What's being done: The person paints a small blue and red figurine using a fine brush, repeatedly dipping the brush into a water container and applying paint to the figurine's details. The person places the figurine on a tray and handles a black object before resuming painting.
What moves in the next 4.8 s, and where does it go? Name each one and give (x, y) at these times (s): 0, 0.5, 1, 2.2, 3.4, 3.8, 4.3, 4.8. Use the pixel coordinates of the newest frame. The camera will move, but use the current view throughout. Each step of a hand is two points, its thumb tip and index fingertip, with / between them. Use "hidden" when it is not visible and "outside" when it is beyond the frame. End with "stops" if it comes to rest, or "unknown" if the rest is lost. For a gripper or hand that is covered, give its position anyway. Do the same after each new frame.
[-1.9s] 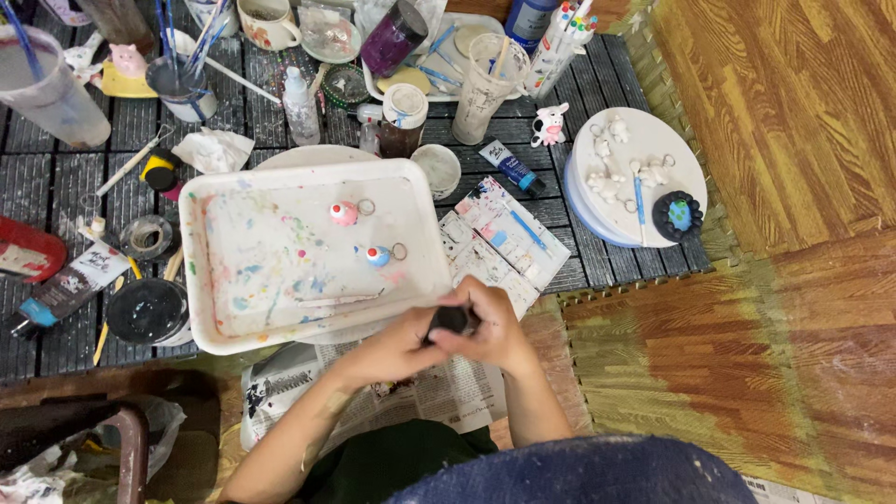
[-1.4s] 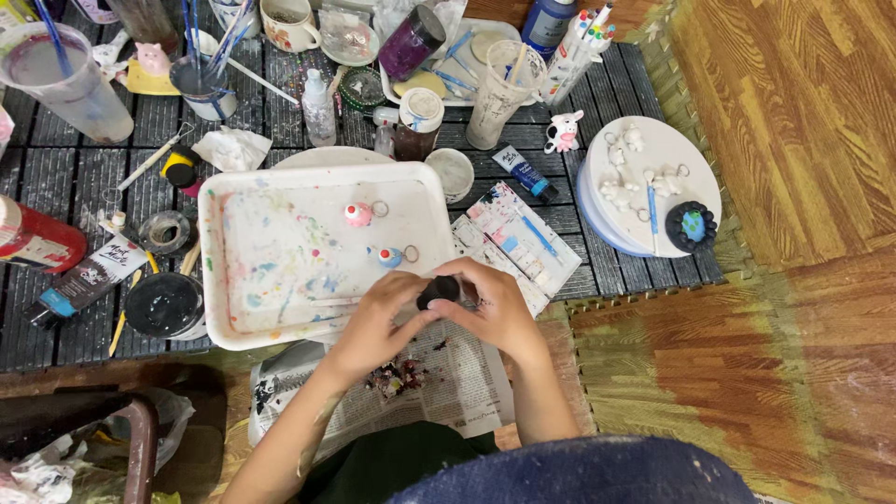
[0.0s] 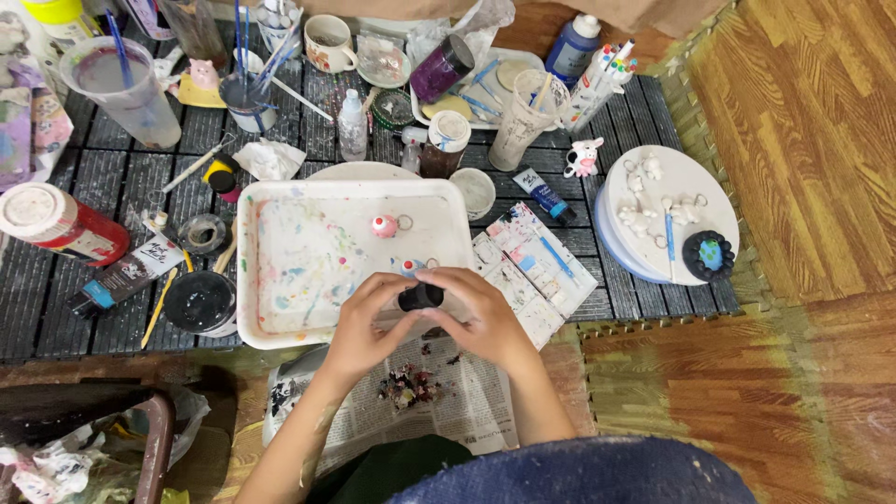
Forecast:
small black cylinder: (421, 297) (410, 283) (410, 279) (435, 270) (442, 214) stops
clear plastic scraper plate: hidden hidden hidden hidden (395, 298) (395, 304) (427, 313) (458, 277)
clear plastic plate: (434, 305) (427, 290) (423, 287) (447, 288) (457, 290) (447, 303) (436, 310) hidden
left hand: (415, 314)/(414, 282) (414, 303)/(407, 271) (406, 297)/(401, 258) (412, 292)/(418, 273) (379, 295)/(382, 286) (373, 305)/(373, 295) (412, 332)/(406, 318) (405, 331)/(410, 308)
right hand: (421, 313)/(421, 274) (407, 302)/(414, 263) (411, 298)/(414, 259) (454, 272)/(458, 264) (451, 278)/(460, 268) (451, 300)/(456, 293) (431, 323)/(427, 312) (464, 288)/(465, 276)

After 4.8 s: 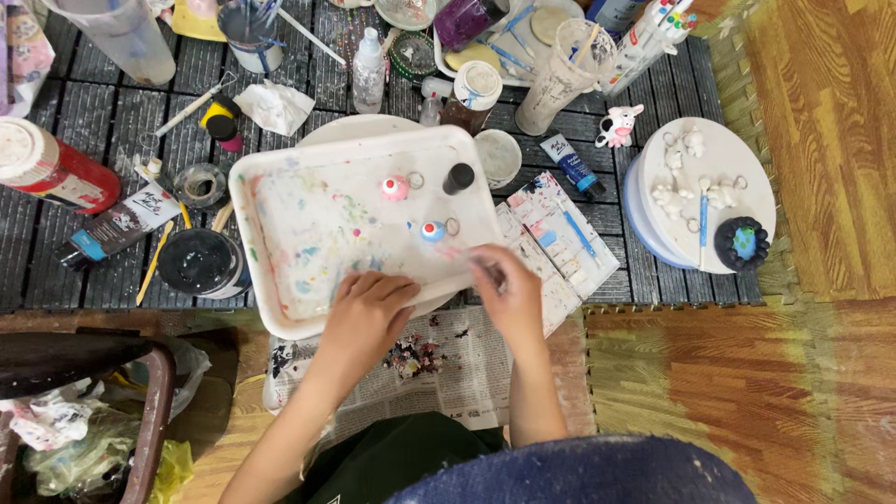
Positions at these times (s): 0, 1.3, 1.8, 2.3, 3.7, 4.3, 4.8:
clear plastic scraper plate: (469, 258) (438, 241) (441, 242) (446, 247) (426, 242) (432, 240) (436, 239)
left hand: (409, 313)/(415, 289) (427, 331)/(439, 276) (431, 329)/(435, 282) (416, 241)/(406, 231) (377, 262)/(383, 250) (375, 256)/(383, 245) (376, 265)/(384, 250)
right hand: (473, 268)/(476, 255) (442, 244)/(450, 243) (453, 248)/(460, 247) (459, 255)/(463, 251) (436, 251)/(444, 247) (438, 250)/(447, 246) (440, 249)/(452, 250)

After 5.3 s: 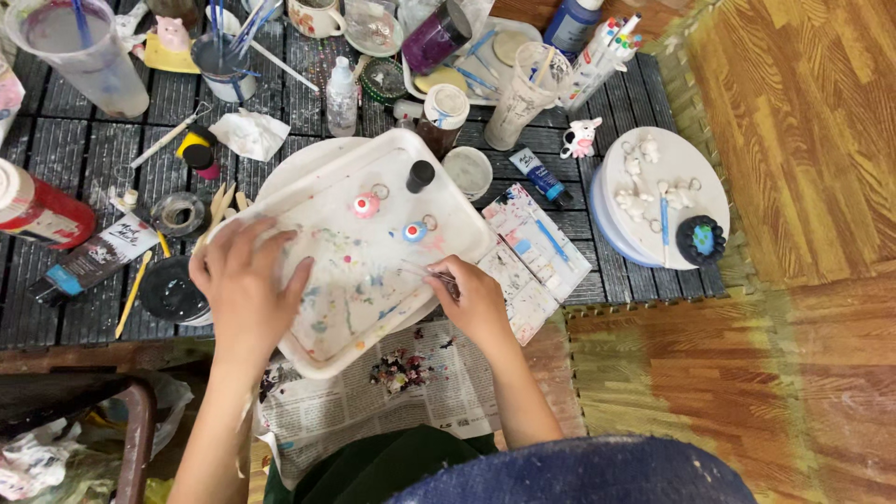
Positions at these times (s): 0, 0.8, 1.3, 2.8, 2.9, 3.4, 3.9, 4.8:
white paint-stained tray: (357, 252) (251, 306) (251, 306) (251, 306) (251, 306) (251, 306) (251, 306) (361, 301)
clear plastic scraper plate: (420, 270) (395, 265) (332, 278) hidden hidden hidden hidden (371, 312)
yellow paintbrush: (133, 294) (133, 294) (139, 276) (5, 226) outside outside outside hidden
left hand: (311, 267)/(296, 244) (123, 271)/(115, 264) (131, 298)/(118, 287) outside outside outside outside (338, 326)/(345, 301)
right hand: (429, 279)/(437, 269) (406, 276)/(409, 262) (312, 288)/(310, 271) (66, 215)/(38, 178) (35, 212)/outside outside outside (473, 285)/(476, 271)

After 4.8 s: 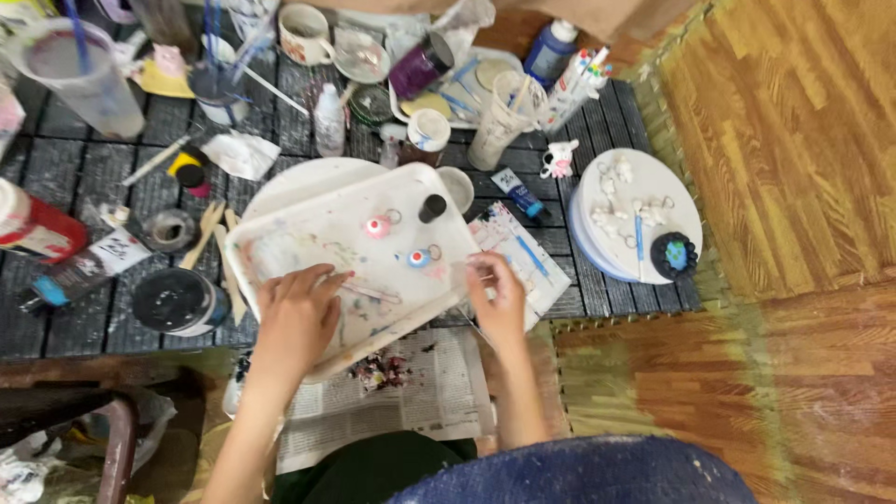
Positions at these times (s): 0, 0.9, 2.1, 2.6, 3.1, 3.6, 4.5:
white paint-stained tray: (357, 266) (387, 235) (378, 240) stops
clear plastic scraper plate: (367, 290) (351, 262) (355, 275) (378, 280) (383, 264) (378, 256) (382, 268)
left hand: (335, 301)/(343, 277) (330, 277)/(326, 266) (351, 289)/(353, 281) (366, 299)/(356, 274) (367, 301)/(350, 269) (372, 303)/(351, 274) (374, 303)/(354, 274)
right hand: (467, 271)/(470, 258) (468, 304)/(467, 296) (474, 304)/(476, 293) (397, 295)/(391, 276) (388, 270)/(388, 259) (390, 265)/(393, 255) (391, 273)/(390, 261)

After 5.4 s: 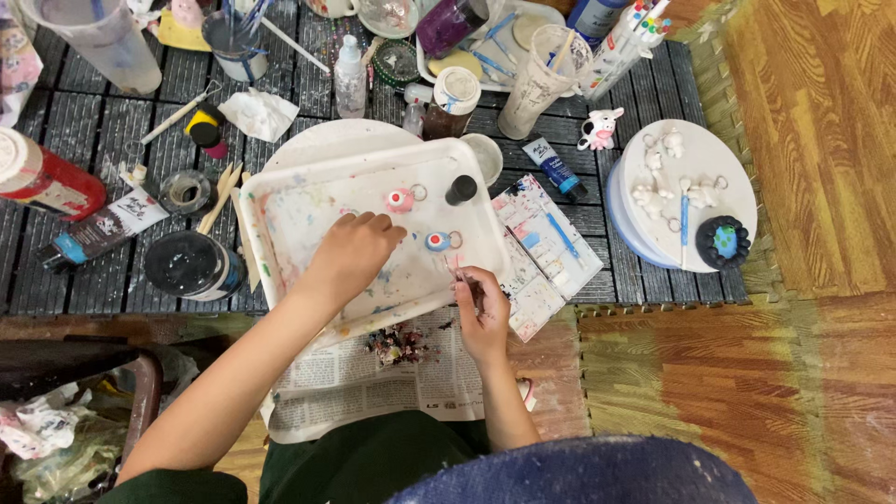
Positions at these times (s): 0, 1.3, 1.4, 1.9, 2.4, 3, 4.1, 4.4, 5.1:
white paint-stained tray: (375, 241) (375, 241) (374, 243) (368, 239) (368, 239) (360, 244) stops
clear plastic scraper plate: (456, 273) (459, 272) (457, 272) (456, 273) (465, 276) (315, 246) (268, 206) (272, 204) (271, 214)
left hand: (381, 247)/(391, 242) (334, 253)/(340, 246) (325, 234)/(331, 217) (358, 329)/(358, 312) (291, 346)/(309, 334) (282, 295)/(223, 246) (263, 302)/(222, 252) stops
right hand: (460, 286)/(460, 274) (464, 287)/(464, 275) (464, 287)/(462, 276) (461, 287)/(461, 278) (469, 291)/(468, 280) (324, 252)/(325, 239) (275, 212)/(279, 200) (280, 210)/(283, 199) (277, 217)/(280, 201)

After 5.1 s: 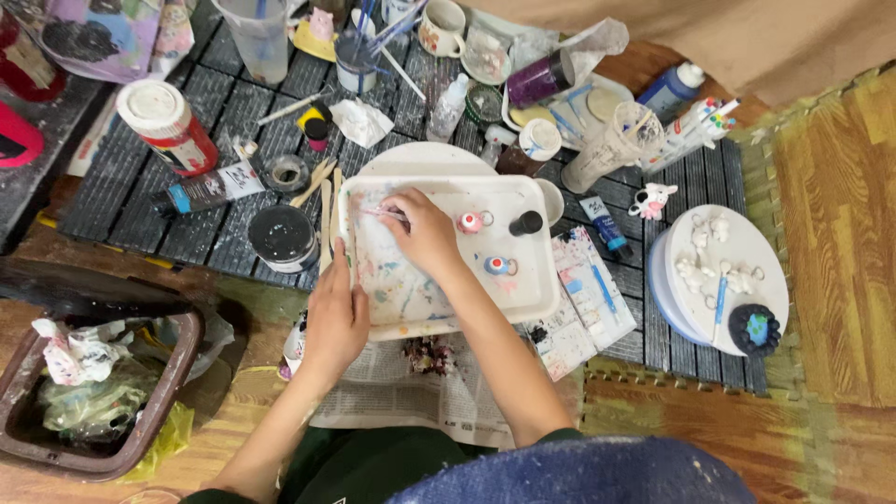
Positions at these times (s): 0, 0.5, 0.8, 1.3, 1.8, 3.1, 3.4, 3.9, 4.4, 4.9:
clear plastic scraper plate: (378, 213) (402, 211) (402, 208) (395, 211) (377, 220) (376, 225) (376, 228) (370, 214) (367, 216) (426, 317)
right hand: (383, 216)/(388, 203) (404, 214)/(410, 203) (402, 215)/(410, 208) (398, 218)/(405, 210) (383, 224)/(386, 216) (386, 231)/(391, 223) (384, 233)/(385, 224) (358, 228)/(361, 205) (368, 224)/(369, 208) (419, 331)/(419, 329)

